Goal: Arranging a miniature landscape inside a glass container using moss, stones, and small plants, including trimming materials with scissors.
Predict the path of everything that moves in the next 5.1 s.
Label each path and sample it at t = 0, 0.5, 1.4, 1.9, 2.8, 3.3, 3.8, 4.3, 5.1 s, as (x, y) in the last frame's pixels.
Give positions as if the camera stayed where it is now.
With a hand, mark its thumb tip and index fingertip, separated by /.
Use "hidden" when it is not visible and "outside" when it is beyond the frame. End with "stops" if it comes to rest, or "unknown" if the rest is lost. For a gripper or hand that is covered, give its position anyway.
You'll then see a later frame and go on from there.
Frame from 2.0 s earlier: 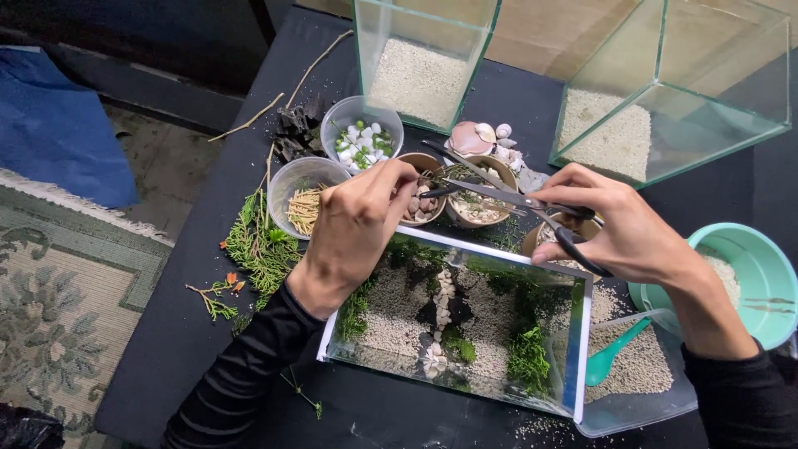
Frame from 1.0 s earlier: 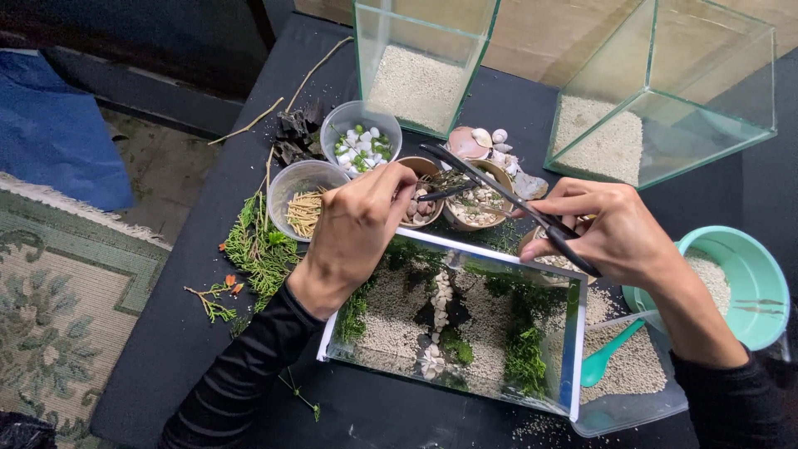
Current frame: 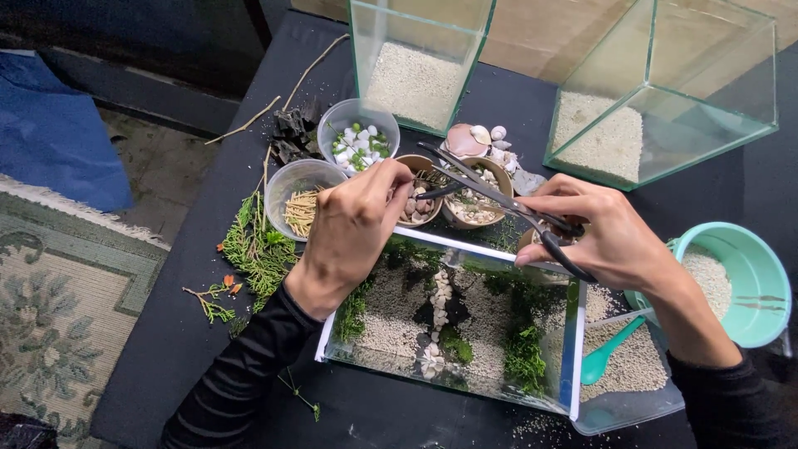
black-handled scissors: (517, 207) (521, 207) (529, 200) (523, 202) (530, 198) (526, 199) (527, 204) (545, 199) (551, 189)
right hand: (518, 267)/(509, 206) (516, 261)/(506, 208) (526, 258)/(524, 193) (525, 250)/(524, 198) (536, 252)/(526, 193) (532, 249)/(528, 198) (542, 250)/(534, 203) (562, 241)/(553, 199) (552, 241)/(553, 185)

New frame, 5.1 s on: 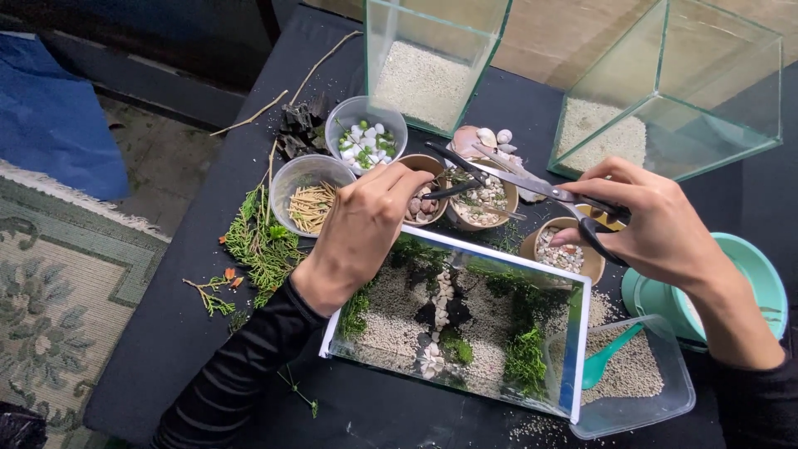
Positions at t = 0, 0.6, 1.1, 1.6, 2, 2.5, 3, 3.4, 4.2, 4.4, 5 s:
black-handled scissors: (559, 195) (545, 197) (535, 194) (532, 194) (550, 183) (574, 200) (599, 222) (543, 217) (529, 218) (527, 218) (600, 214)
left hand: (405, 197)/(425, 171) (407, 200)/(434, 174) (408, 202)/(434, 176) (408, 203)/(435, 175) (408, 199)/(432, 174) (416, 197)/(431, 178) (421, 199)/(434, 180) (426, 199)/(438, 179) (429, 199)/(436, 179) (432, 200)/(438, 178) (424, 196)/(438, 177)
right hand: (557, 245)/(561, 190) (547, 250)/(544, 191) (537, 247)/(535, 189) (533, 238)/(536, 192) (547, 232)/(553, 180) (570, 243)/(572, 196) (579, 270)/(607, 246) (543, 279)/(546, 231) (523, 265)/(518, 230) (525, 265)/(517, 227) (576, 254)/(595, 230)

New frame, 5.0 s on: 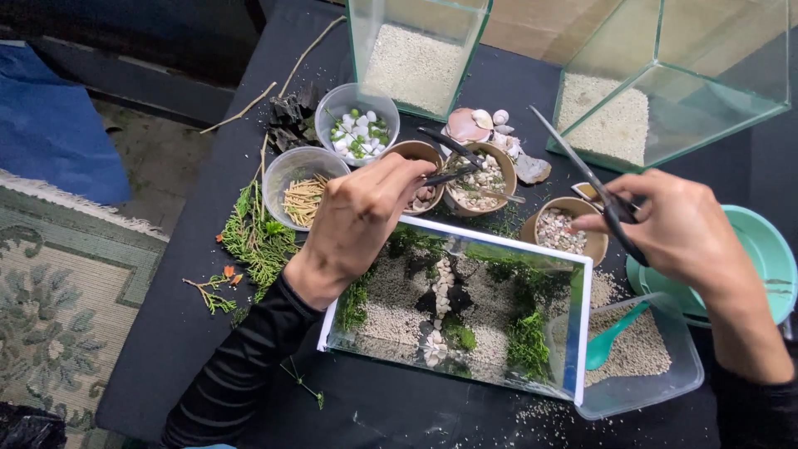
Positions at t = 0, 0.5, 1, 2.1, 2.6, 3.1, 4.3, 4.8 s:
black-handled scissors: (601, 191) (582, 212) (556, 240) stops
small green sprig: (451, 168) (454, 166) (434, 161) hidden hidden hidden hidden hidden
left hand: (417, 182)/(430, 161) (417, 183)/(432, 154) (405, 172)/(412, 160) (266, 254)/(266, 236) (273, 267)/(242, 258) (234, 266)/(229, 262) (375, 232)/(393, 217) (256, 230)/(241, 197)
right hand: (577, 233)/(597, 208) (585, 251)/(598, 216) (577, 232)/(584, 185) (533, 308)/(531, 259) (507, 323)/(507, 278) (509, 324)/(509, 280) (413, 236)/(403, 213) (494, 190)/(492, 173)

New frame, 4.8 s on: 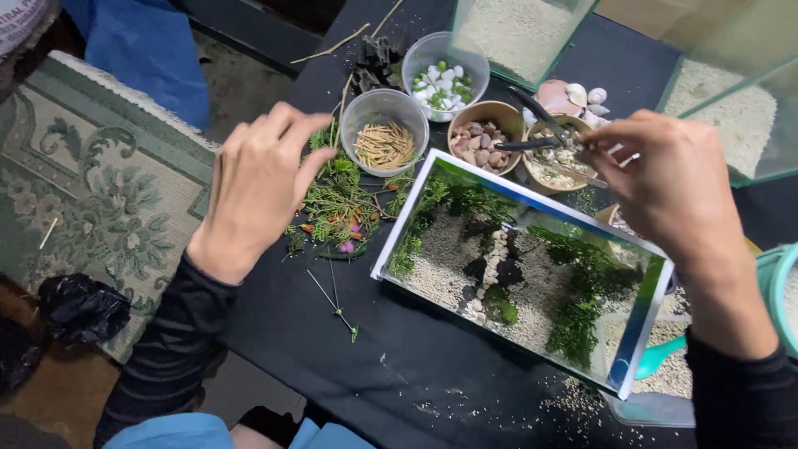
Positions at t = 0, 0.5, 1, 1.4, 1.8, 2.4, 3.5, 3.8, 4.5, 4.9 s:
clear plastic cup of short sticks: (384, 132) (384, 132) (384, 132) (384, 132) (384, 132) (384, 132) (384, 132) (384, 132) (356, 118) (365, 120)
left hand: (331, 154)/(325, 118) (328, 173)/(320, 161) (338, 173)/(323, 166) (332, 167)/(322, 162) (320, 172)/(305, 158) (310, 185)/(301, 178) (315, 218)/(301, 206) (331, 168)/(321, 147) (328, 153)/(324, 140) (397, 213)/(388, 186)
right hand: (579, 159)/(581, 142) (545, 202)/(530, 185) (537, 197)/(518, 184) (537, 198)/(524, 179) (560, 187)/(552, 166) (580, 239)/(579, 209) (575, 255)/(574, 208) (574, 259)/(576, 207) stops

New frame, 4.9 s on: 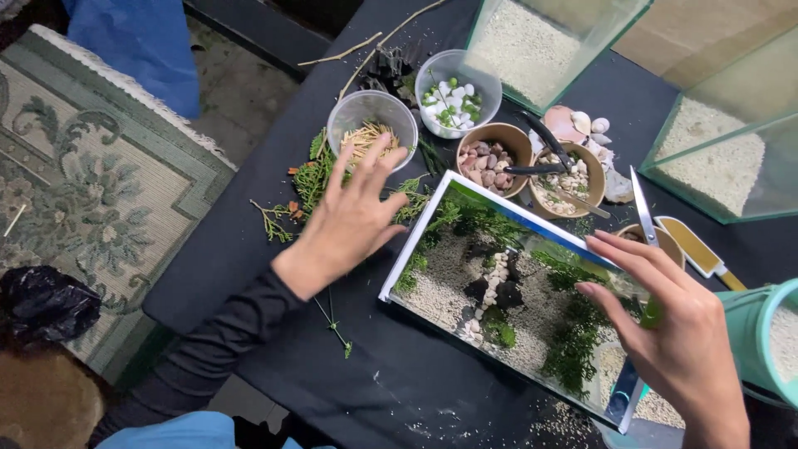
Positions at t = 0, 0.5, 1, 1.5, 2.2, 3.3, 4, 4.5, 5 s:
left hand: (402, 230)/(395, 203) (386, 210)/(380, 204) (383, 187)/(389, 187) (392, 202)/(390, 189) (365, 184)/(356, 176) (362, 152)/(372, 164) (343, 155)/(368, 167) (427, 152)/(428, 140) (505, 216)/(517, 214)
right hand: (580, 294)/(585, 242) (580, 297)/(590, 241) (581, 298)/(590, 239) (585, 297)/(595, 237) (597, 298)/(605, 249) (599, 297)/(611, 247) (595, 301)/(611, 248) (661, 269)/(672, 246) (560, 215)/(558, 193)

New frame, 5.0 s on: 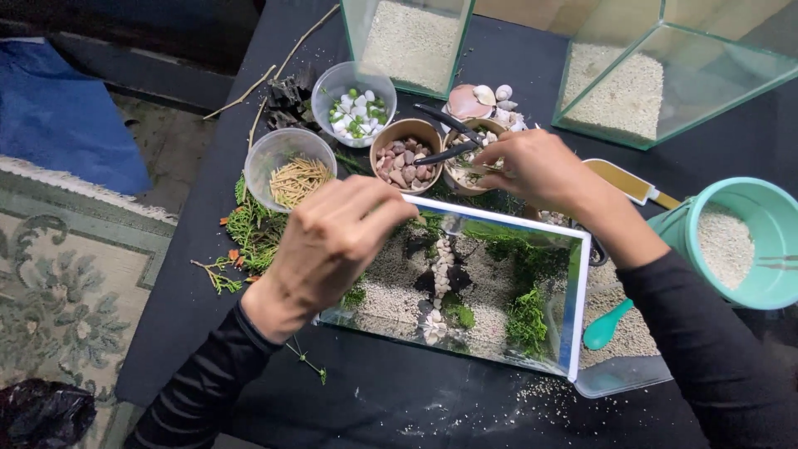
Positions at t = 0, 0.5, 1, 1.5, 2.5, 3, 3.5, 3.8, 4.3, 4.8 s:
metal tweezers: (489, 171) (514, 162) (491, 256) (468, 253) hidden hidden hidden hidden hidden hidden
left hand: (402, 211)/(409, 206) (415, 228)/(419, 221) (415, 238)/(419, 224) (414, 242)/(420, 228) (417, 236)/(415, 220) stops
right hand: (480, 188)/(474, 168) (522, 179)/(507, 151) (494, 273)/(491, 253) (471, 263)/(464, 245) (467, 285)/(466, 284) (470, 286)/(464, 282) (460, 289)/(462, 284) (458, 287)/(469, 289) stops

